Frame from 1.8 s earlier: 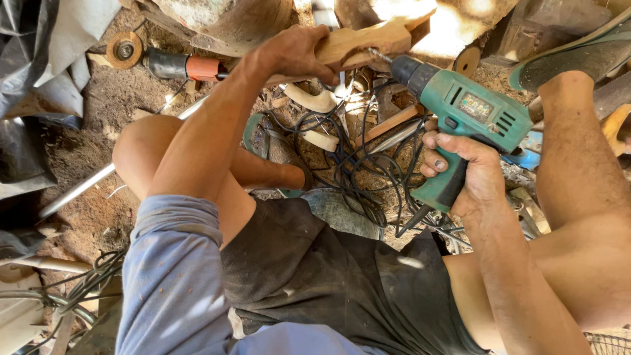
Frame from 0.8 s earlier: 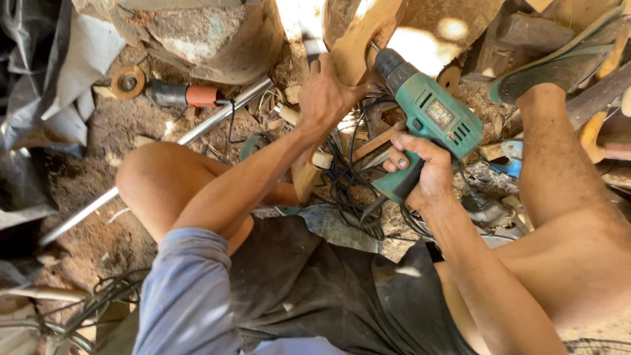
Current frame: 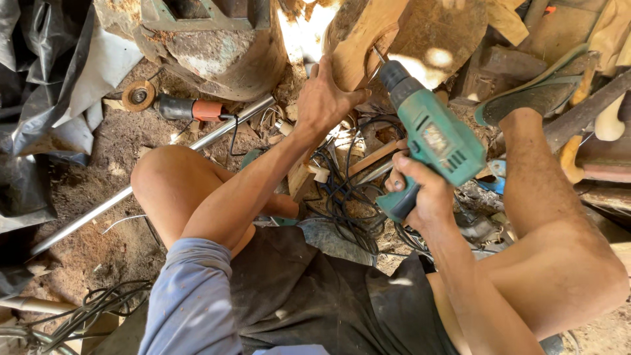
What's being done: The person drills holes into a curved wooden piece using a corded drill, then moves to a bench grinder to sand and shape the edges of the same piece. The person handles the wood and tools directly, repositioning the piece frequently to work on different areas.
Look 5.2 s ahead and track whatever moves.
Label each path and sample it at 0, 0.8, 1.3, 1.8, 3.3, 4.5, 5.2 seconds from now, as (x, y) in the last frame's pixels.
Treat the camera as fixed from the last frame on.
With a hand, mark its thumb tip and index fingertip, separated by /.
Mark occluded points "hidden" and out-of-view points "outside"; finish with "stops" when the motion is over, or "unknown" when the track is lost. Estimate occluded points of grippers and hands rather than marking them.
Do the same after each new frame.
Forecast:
green corded drill: (434, 136) (438, 151) (434, 136) (452, 131) (420, 141) (441, 157) (425, 142)
curved wooden piece: (345, 69) (323, 82) (347, 75) (353, 80) (344, 102) (328, 81) (316, 83)
left hand: (364, 102)/(326, 61) (350, 88)/(323, 44) (365, 109)/(330, 48) (366, 108)/(332, 57) (363, 123)/(338, 100) (338, 102)/(324, 86) (324, 105)/(313, 79)
right hand: (402, 164)/(402, 147) (402, 184)/(413, 155) (400, 163)/(407, 142) (421, 162)/(425, 134) (396, 165)/(393, 157) (410, 187)/(417, 167) (401, 176)/(407, 152)

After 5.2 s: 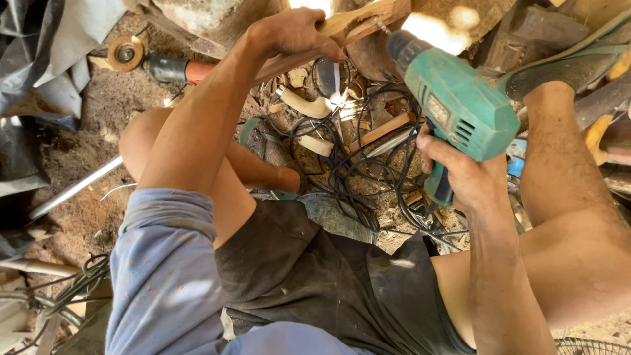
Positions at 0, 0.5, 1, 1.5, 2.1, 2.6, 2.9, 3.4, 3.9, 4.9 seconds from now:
green corded drill: (454, 104) (436, 92) (464, 89) (455, 96) (444, 106) (438, 112) (422, 110) (413, 114) (411, 113) (501, 91)
curved wooden piece: (325, 35) (334, 40) (331, 49) (338, 60) (359, 61) (356, 43) (356, 38) (351, 37) (351, 42) (337, 42)
left hand: (334, 61)/(323, 30) (336, 69)/(325, 34) (328, 79)/(328, 29) (336, 92)/(334, 41) (374, 90)/(345, 52) (371, 72)/(340, 26) (370, 67)/(344, 20) (365, 66)/(345, 30) (357, 72)/(340, 36) (340, 67)/(338, 41)
right hand: (422, 143)/(430, 115) (407, 127)/(411, 104) (449, 113)/(432, 109) (437, 124)/(426, 119) (417, 133)/(411, 121) (411, 144)/(423, 115) (406, 151)/(423, 127) (436, 125)/(423, 119) (405, 143)/(415, 121) (462, 129)/(463, 102)

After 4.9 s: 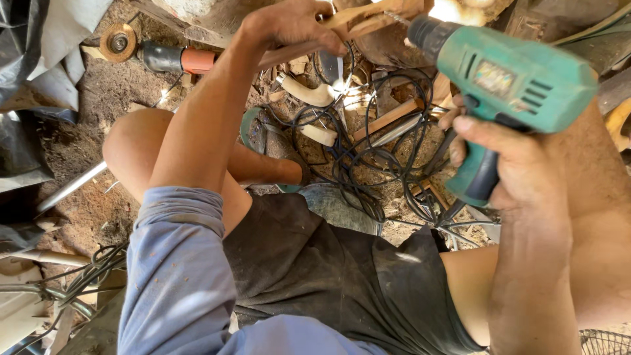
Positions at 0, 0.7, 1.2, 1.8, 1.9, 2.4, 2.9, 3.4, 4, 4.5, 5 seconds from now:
green corded drill: (503, 81) (415, 99) (402, 119) (414, 112) (410, 114) (490, 100) (451, 120) (428, 91) (436, 89) (431, 90) (432, 96)
curved wooden piece: (330, 30) (337, 31) (344, 24) (351, 11) (347, 13) (337, 47) (358, 38) (370, 51) (371, 47) (368, 40) (369, 39)
left hand: (334, 56)/(332, 27) (336, 66)/(327, 32) (340, 54)/(336, 16) (343, 49)/(338, 18) (344, 49)/(336, 12) (365, 54)/(343, 24) (378, 48)/outside (386, 68)/(364, 38) (388, 68)/(357, 41) stops
right hand: (461, 123)/(462, 93) (406, 138)/(415, 118) (436, 144)/(438, 95) (434, 150)/(445, 98) (432, 157)/(442, 102) (450, 143)/(453, 115) (410, 155)/(419, 131) (397, 119)/(406, 99) (402, 120)/(407, 107) (398, 125)/(403, 111) (400, 124)/(407, 106)

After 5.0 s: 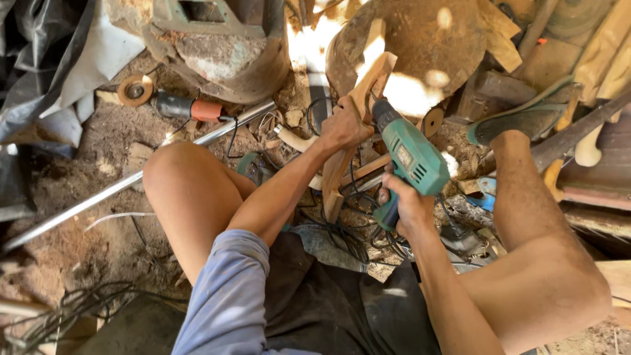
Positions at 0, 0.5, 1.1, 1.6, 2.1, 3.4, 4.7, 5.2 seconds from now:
green corded drill: (409, 156) (414, 147) (411, 160) (414, 144) (428, 156) (493, 172) (485, 162) (473, 162)
curved wooden piece: (357, 108) (357, 106) (357, 107) (354, 110) (359, 100) (381, 75) (345, 64) (331, 91)
left hand: (370, 130)/(345, 106) (372, 129)/(347, 105) (368, 131)/(348, 104) (364, 134)/(345, 102) (358, 126)/(349, 103) (356, 75)/(380, 103) (318, 31)/(342, 30) (305, 65)/(318, 68)
right hand: (384, 176)/(389, 162) (384, 173)/(388, 162) (386, 184)/(393, 164) (394, 164)/(395, 154) (402, 182)/(408, 160) (452, 192)/(469, 163) (443, 183)/(460, 155) (433, 181)/(447, 156)

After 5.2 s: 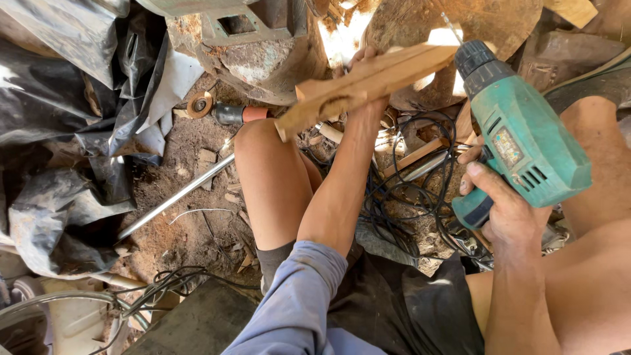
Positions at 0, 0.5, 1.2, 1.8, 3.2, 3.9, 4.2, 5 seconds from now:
green corded drill: (519, 141) (507, 135) (523, 142) (438, 171) (407, 164) (432, 161) (417, 164) (418, 173)
curved wooden piece: (367, 83) (390, 115) (433, 154) (400, 50) (409, 57) (417, 60) (418, 57) (433, 68)
left hand: (339, 60)/(352, 62) (382, 116)/(409, 124) (396, 195)/(396, 184) (351, 69)/(350, 75) (357, 78)/(346, 63) (359, 83)/(356, 70) (360, 82)/(362, 74) (369, 80)/(369, 72)
right hand: (472, 165)/(488, 136) (464, 163)/(481, 135) (480, 164)/(501, 137) (434, 202)/(452, 175) (421, 201)/(428, 152) (450, 193)/(450, 149) (431, 200)/(434, 154) (437, 208)/(441, 155)

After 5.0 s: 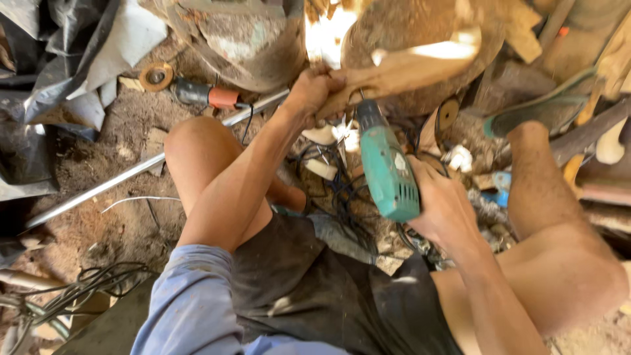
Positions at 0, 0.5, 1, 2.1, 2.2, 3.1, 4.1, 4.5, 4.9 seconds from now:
green corded drill: (387, 170) (515, 168) (451, 177) (410, 171) (410, 173) (457, 176) (432, 172) (438, 164) (447, 149)
curved wooden piece: (404, 71) (399, 87) (400, 80) (411, 68) (412, 68) (417, 61) (409, 61) (410, 55) (413, 31)
left hand: (343, 74)/(343, 67) (342, 77)/(347, 89) (343, 69)/(347, 79) (355, 75)/(345, 64) (355, 75)/(344, 63) (362, 80)/(349, 67) (370, 96)/(353, 84) (370, 94)/(354, 79) (360, 81)/(344, 60)
right hand: (403, 205)/(411, 154) (479, 199)/(505, 172) (440, 210)/(453, 176) (425, 205)/(435, 149) (425, 212)/(431, 162) (422, 199)/(428, 180) (406, 186)/(405, 182) (422, 175)/(417, 174) (431, 169)/(418, 159)

